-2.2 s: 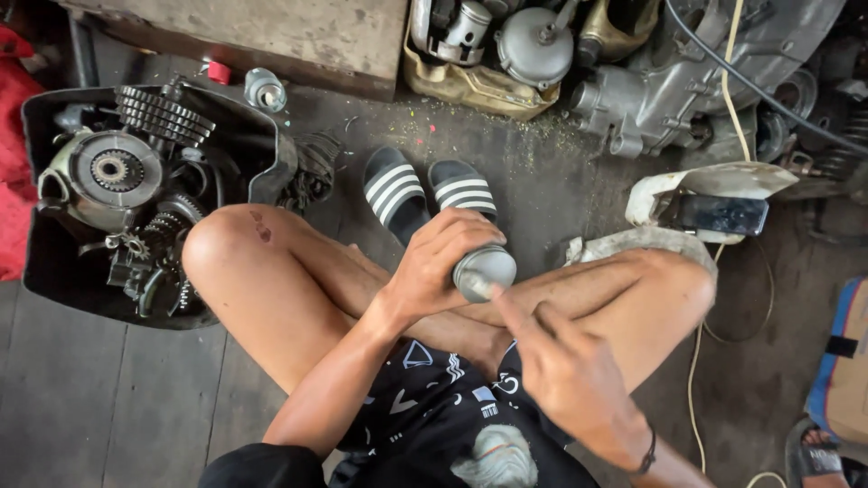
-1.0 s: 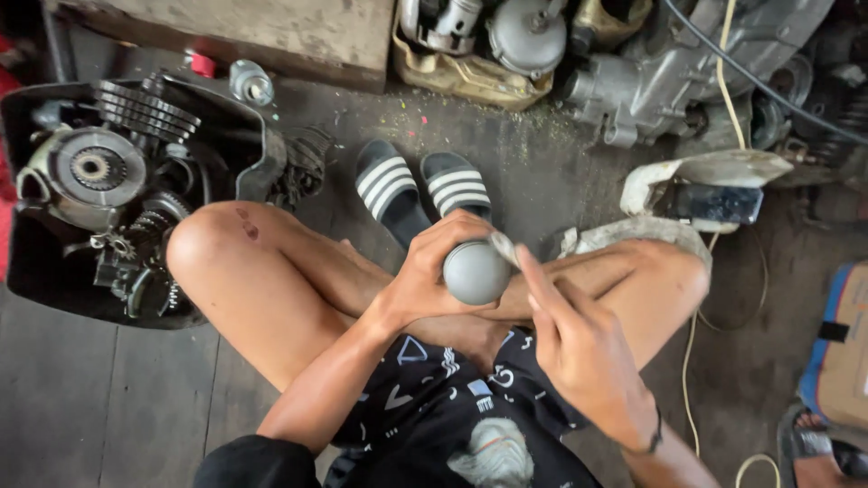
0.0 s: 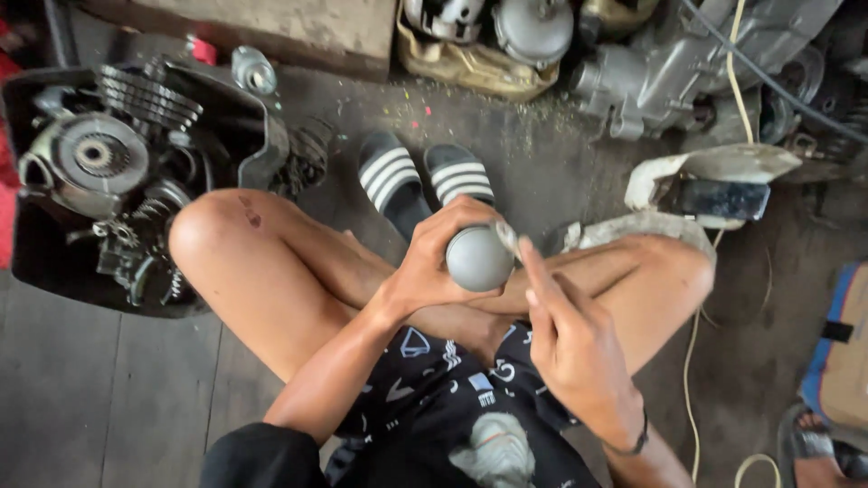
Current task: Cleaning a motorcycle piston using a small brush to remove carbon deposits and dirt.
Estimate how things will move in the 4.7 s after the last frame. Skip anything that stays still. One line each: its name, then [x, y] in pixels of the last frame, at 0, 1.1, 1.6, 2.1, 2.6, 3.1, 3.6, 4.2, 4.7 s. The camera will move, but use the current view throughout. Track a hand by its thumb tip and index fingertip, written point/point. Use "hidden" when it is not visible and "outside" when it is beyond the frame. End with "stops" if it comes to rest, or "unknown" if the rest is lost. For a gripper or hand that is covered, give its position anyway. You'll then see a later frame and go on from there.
green and white toothbrush: [518, 249] [527, 251] [532, 267] [524, 253] [519, 272] [507, 280] [506, 282] [514, 278] [511, 275]
right hand: [533, 300]/[520, 248] [542, 307]/[530, 252] [540, 310]/[532, 258] [539, 303]/[527, 251] [531, 324]/[523, 270] [529, 330]/[510, 282] [535, 331]/[510, 280] [542, 328]/[519, 277] [537, 321]/[512, 267]

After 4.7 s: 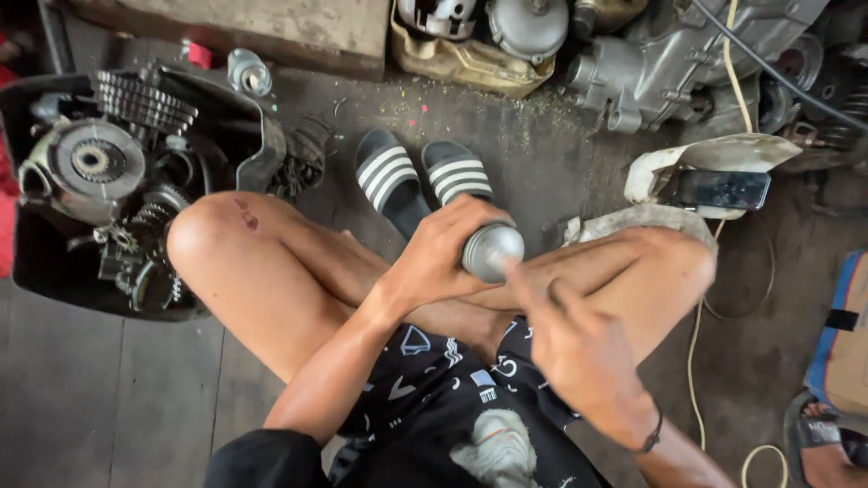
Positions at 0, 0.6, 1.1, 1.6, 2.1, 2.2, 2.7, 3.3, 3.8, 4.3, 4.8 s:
silver metal piston: [492, 251] [493, 240] [490, 242] [486, 243] [486, 250] [487, 253] [491, 255] [486, 244] [482, 238] [476, 232] [475, 229]
green and white toothbrush: [509, 267] [492, 272] [509, 268] [513, 264] [510, 265] [519, 255] [510, 268] [495, 268] [507, 257] [507, 234] [499, 217]
left hand: [497, 271]/[505, 224] [498, 266]/[505, 212] [501, 268]/[505, 215] [504, 272]/[502, 217] [503, 273]/[505, 222] [504, 279]/[505, 225] [499, 277]/[508, 227] [498, 272]/[506, 220] [499, 262]/[499, 211] [497, 257]/[496, 205] [498, 257]/[496, 200]
right hand: [536, 313]/[508, 259] [531, 314]/[504, 262] [536, 312]/[509, 263] [539, 307]/[516, 261] [538, 309]/[512, 259] [543, 307]/[518, 253] [536, 315]/[509, 261] [536, 313]/[502, 261] [536, 305]/[503, 250] [536, 294]/[503, 236] [530, 283]/[496, 226]

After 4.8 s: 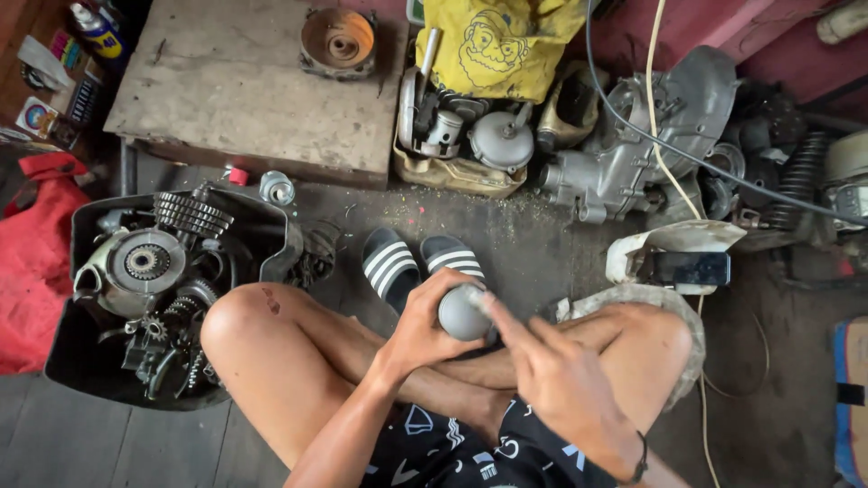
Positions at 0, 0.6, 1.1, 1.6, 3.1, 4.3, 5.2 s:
silver metal piston: [464, 313] [465, 312] [465, 315] [465, 322] [463, 328] stops
green and white toothbrush: [483, 302] [466, 332] [466, 338] [466, 344] [702, 281] [586, 314] [498, 359]
left hand: [485, 338]/[480, 289] [483, 335]/[480, 288] [485, 339]/[483, 295] [484, 342]/[482, 300] [493, 352]/[478, 307] [494, 347]/[482, 307] [494, 358]/[482, 310]
right hand: [514, 361]/[481, 311] [509, 374]/[476, 320] [515, 380]/[482, 327] [515, 388]/[481, 332] [706, 307]/[706, 293] [601, 340]/[601, 316] [527, 371]/[487, 349]

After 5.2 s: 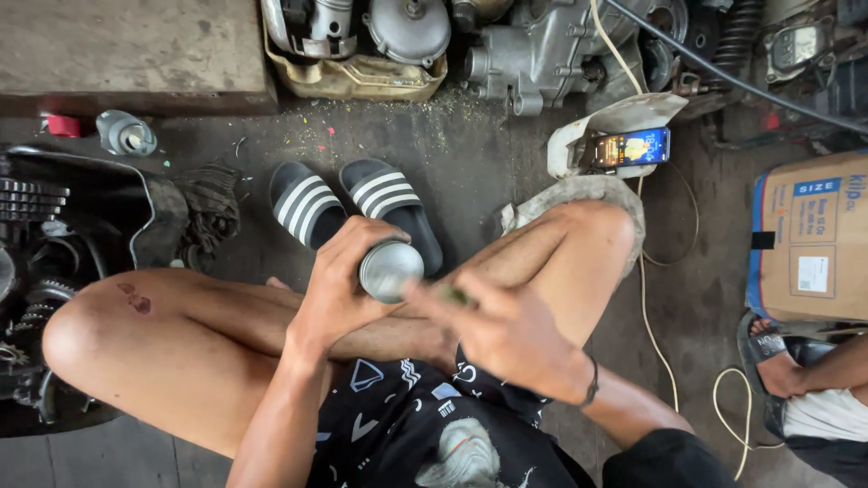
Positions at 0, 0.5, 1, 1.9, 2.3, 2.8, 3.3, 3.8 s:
green and white toothbrush: [429, 291] [424, 305] [430, 305] [680, 123] [657, 138] [649, 136] [674, 129] [449, 249]
left hand: [425, 290]/[404, 239] [429, 296]/[407, 241] [432, 294]/[413, 241] [414, 282]/[407, 236] [408, 284]/[402, 237] [407, 283]/[400, 239] [407, 280]/[404, 232] [424, 274]/[406, 229]
right hand: [464, 296]/[414, 283] [466, 303]/[414, 300] [460, 314]/[417, 294] [655, 158]/[683, 112] [649, 172]/[661, 127] [653, 169]/[660, 129] [656, 154]/[677, 125] [480, 291]/[446, 260]

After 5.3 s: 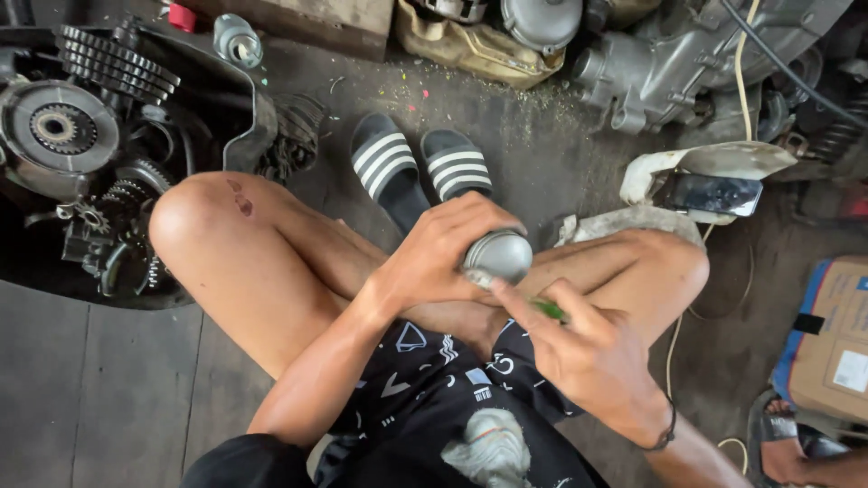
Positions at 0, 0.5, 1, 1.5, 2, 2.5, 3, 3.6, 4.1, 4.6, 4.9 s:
green and white toothbrush: [510, 291] [510, 288] [512, 283] [516, 280] [526, 255] [524, 267] [527, 253] [520, 294] [505, 295] [510, 287] [519, 275]
right hand: [552, 312]/[516, 279] [548, 313]/[512, 276] [544, 309]/[499, 267] [542, 312]/[503, 267] [549, 298]/[515, 256] [547, 313]/[513, 271] [548, 309]/[526, 271] [547, 319]/[522, 278] [543, 323]/[507, 277] [543, 316]/[509, 272] [542, 314]/[504, 269]

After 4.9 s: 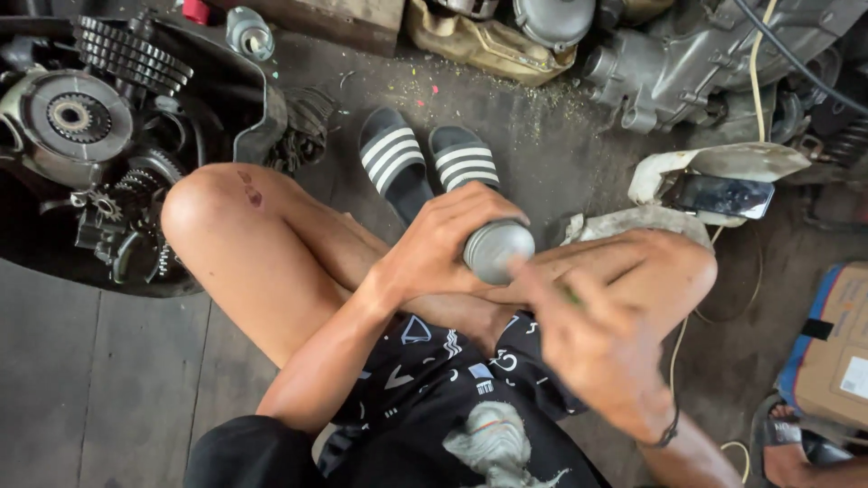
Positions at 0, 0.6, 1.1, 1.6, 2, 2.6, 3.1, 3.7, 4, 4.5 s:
silver metal piston: [498, 251] [494, 243] [492, 242] [491, 234] [486, 233] [477, 226] stops
green and white toothbrush: [529, 274] [513, 274] [498, 277] [495, 269] [522, 235] [506, 269] [521, 252] [512, 266] [514, 265] [520, 244]
left hand: [508, 279]/[521, 226] [503, 267]/[515, 219] [504, 264]/[516, 215] [503, 259]/[513, 207] [501, 259]/[505, 197] [505, 251]/[500, 197] [505, 253]/[500, 200] [497, 256]/[499, 203] stops
right hand: [551, 314]/[514, 267] [547, 302]/[510, 254] [535, 303]/[501, 254] [532, 298]/[495, 247] [538, 286]/[504, 232] [534, 302]/[499, 255] [538, 298]/[507, 253] [537, 296]/[512, 249] [535, 302]/[503, 253] [542, 295]/[514, 247]

